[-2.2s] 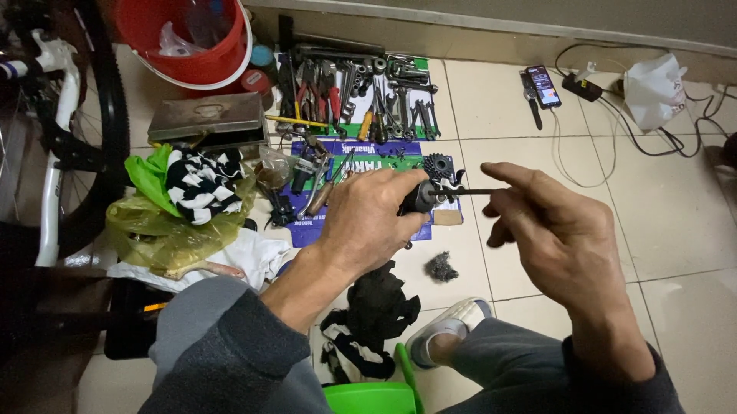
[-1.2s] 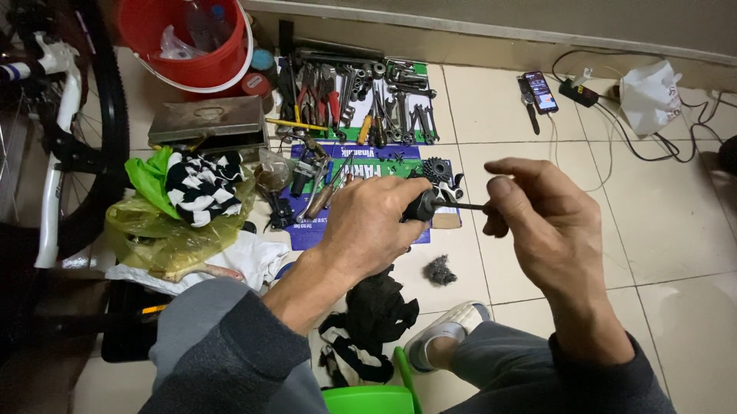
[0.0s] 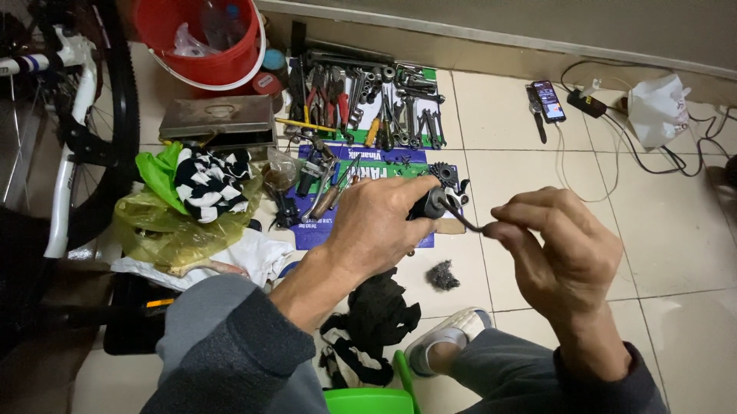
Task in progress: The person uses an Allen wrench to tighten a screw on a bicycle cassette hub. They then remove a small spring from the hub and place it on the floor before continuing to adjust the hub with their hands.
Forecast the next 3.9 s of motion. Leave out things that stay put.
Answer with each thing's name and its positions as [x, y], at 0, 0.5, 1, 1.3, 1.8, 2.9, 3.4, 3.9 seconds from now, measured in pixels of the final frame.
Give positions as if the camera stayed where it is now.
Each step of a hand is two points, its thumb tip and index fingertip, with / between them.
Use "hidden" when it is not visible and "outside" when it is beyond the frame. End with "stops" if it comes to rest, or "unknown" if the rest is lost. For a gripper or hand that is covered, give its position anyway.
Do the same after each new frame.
Allen wrench: [465, 222] [482, 200] [481, 196] [480, 201] [482, 202] [484, 215] stops
right hand: [489, 220]/[499, 217] [525, 191]/[515, 204] [510, 193]/[509, 181] [507, 207]/[494, 190] [507, 217]/[492, 197] [505, 220]/[506, 183] [495, 213]/[504, 193] [494, 208]/[504, 214]

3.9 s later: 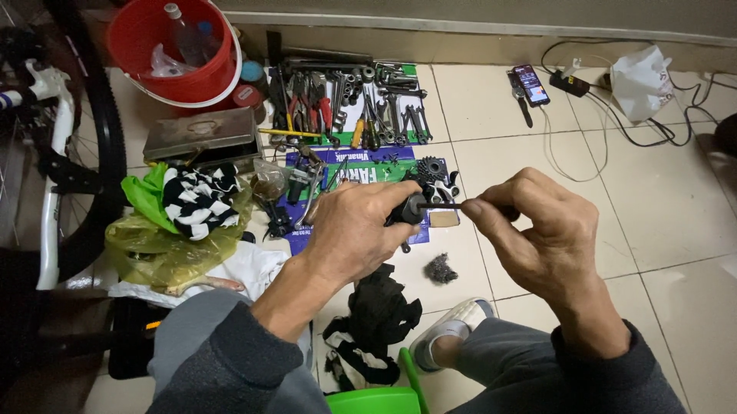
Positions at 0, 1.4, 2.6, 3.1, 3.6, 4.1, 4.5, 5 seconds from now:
black cylindrical bicycle part: [410, 209] [417, 213] [416, 218] [421, 222] [416, 204] [418, 210] [410, 206] [417, 206]
Allen wrench: [454, 206] [455, 213] [452, 215] [459, 222] [460, 196] [492, 178] [480, 186] [481, 214]
left hand: [415, 228]/[419, 185] [424, 224]/[425, 190] [422, 241]/[426, 196] [425, 246]/[428, 208] [410, 210]/[409, 190] [427, 232]/[426, 201] [424, 233]/[426, 213] [430, 234]/[431, 183]
right hand: [465, 199]/[476, 204] [449, 232]/[470, 222] [484, 222]/[477, 193] [481, 219]/[495, 217] [486, 196]/[486, 198] [533, 193]/[517, 173] [536, 232]/[516, 191] [485, 222]/[477, 207]

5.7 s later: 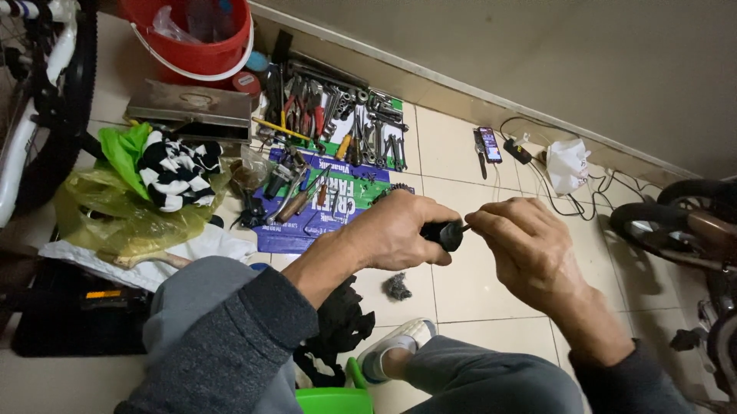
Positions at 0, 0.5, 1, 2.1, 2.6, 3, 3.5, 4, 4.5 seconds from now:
black cylindrical bicycle part: [444, 235] [446, 225] [449, 207] [456, 227] [448, 214] [455, 227] [459, 238] [445, 223] [452, 240]
Allen wrench: [468, 227] [468, 225] [464, 215] [480, 222] [492, 207] [481, 224] [485, 233] [481, 218] [479, 237]
left hand: [445, 261]/[464, 228] [443, 245]/[458, 211] [443, 214]/[448, 189] [463, 249]/[473, 214] [452, 231]/[463, 197] [463, 253]/[476, 214] [467, 267]/[481, 230] [445, 241]/[459, 205] [457, 269]/[474, 230]
right hand: [479, 221]/[471, 227] [477, 227]/[470, 226] [465, 208]/[454, 216] [488, 226]/[484, 224] [504, 209]/[496, 214] [487, 227]/[479, 219] [492, 236]/[488, 229] [490, 224]/[486, 223] [482, 239]/[481, 233]

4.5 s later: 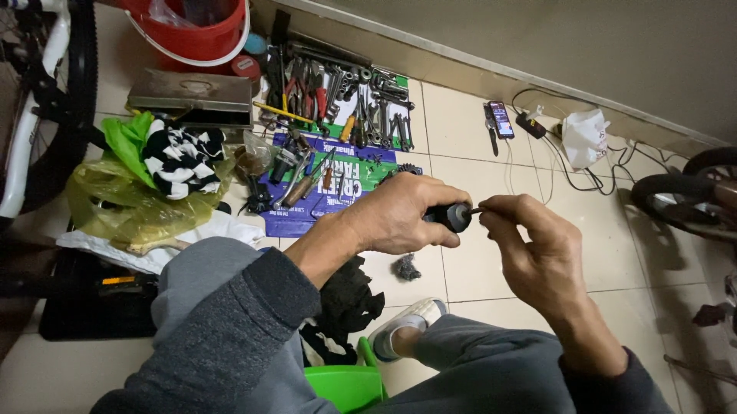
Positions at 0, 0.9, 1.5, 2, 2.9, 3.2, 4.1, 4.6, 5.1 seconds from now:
black cylindrical bicycle part: [451, 216] [446, 189] [455, 206] [457, 219] [457, 200] [463, 214] [458, 207] [462, 215] [462, 223]
Allen wrench: [479, 212] [486, 188] [486, 200] [481, 211] [489, 201] [493, 207] [473, 196] [495, 212] [491, 219]
left hand: [457, 245]/[474, 205] [449, 215]/[460, 172] [472, 229]/[480, 193] [466, 241]/[462, 215] [470, 219]/[472, 191] [477, 238]/[478, 217] [454, 205]/[451, 192] [474, 242]/[481, 215] [472, 248]/[481, 231]
right hand: [483, 214]/[480, 207] [496, 190]/[494, 187] [491, 206]/[488, 195] [493, 216]/[483, 209] [505, 208]/[498, 200] [504, 214]/[498, 203] [481, 199]/[473, 203] [503, 217]/[499, 209] [501, 226]/[494, 218]

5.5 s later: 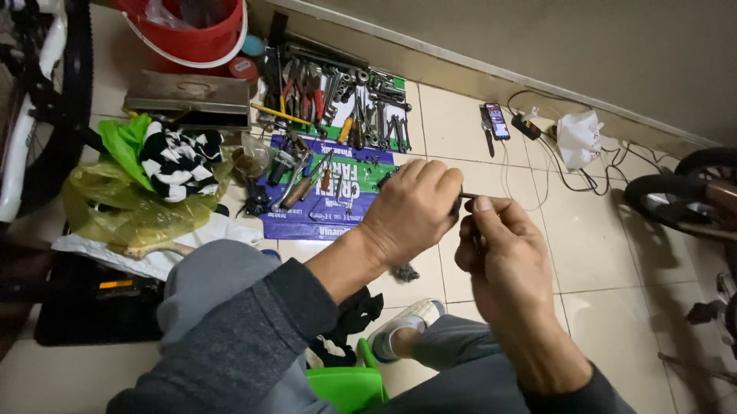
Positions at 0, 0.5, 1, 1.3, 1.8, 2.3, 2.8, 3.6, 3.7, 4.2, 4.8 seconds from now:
black cylindrical bicycle part: [456, 204] [465, 217] [467, 230] [465, 215] [464, 218] [465, 247] [457, 214] [466, 235] [466, 242] [459, 220] [466, 219]
Allen wrench: [471, 198] [500, 214] [494, 225] [480, 211] [494, 209] [487, 242] [468, 208] [489, 232] [492, 239] [476, 216] [498, 217]
left hand: [440, 198]/[447, 192] [482, 243]/[486, 226] [480, 254]/[489, 231] [463, 230]/[466, 203] [466, 241]/[478, 214] [474, 277]/[477, 267] [456, 219]/[455, 205] [475, 266]/[483, 255] [476, 272]/[480, 263] [460, 237]/[459, 213] [478, 242]/[483, 221]
right hand: [480, 200]/[477, 213] [507, 224]/[499, 216] [506, 230]/[495, 223] [489, 214]/[481, 219] [502, 217]/[495, 213] [498, 250]/[483, 233] [475, 209]/[465, 208] [506, 239]/[491, 225] [504, 244]/[487, 234] [481, 219]/[478, 210] [507, 226]/[502, 218]

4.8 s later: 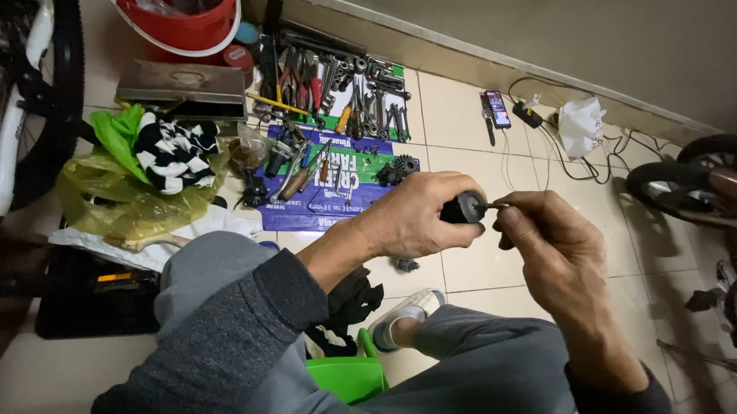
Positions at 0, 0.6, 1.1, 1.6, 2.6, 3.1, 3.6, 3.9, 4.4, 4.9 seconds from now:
black cylindrical bicycle part: [464, 208] [468, 240] [466, 248] [463, 235] [466, 211] [466, 230] [464, 215] [463, 210] [462, 202] [470, 226]
Allen wrench: [496, 206] [496, 238] [492, 247] [490, 233] [499, 209] [493, 230] [482, 212] [473, 197] [492, 203] [498, 224]
left hand: [476, 231]/[481, 210] [476, 271]/[481, 261] [471, 279]/[476, 267] [470, 258]/[479, 238] [480, 233]/[487, 212] [474, 258]/[484, 240] [464, 231]/[466, 207] [455, 195]/[451, 192] [474, 222]/[483, 195] [478, 252]/[490, 236]
right hand: [505, 214]/[500, 206] [506, 241]/[498, 234] [500, 250]/[489, 240] [496, 241]/[494, 227] [508, 215]/[502, 203] [497, 235]/[495, 226] [489, 216]/[484, 215] [483, 198]/[477, 200] [502, 207]/[497, 198] [503, 232]/[498, 221]

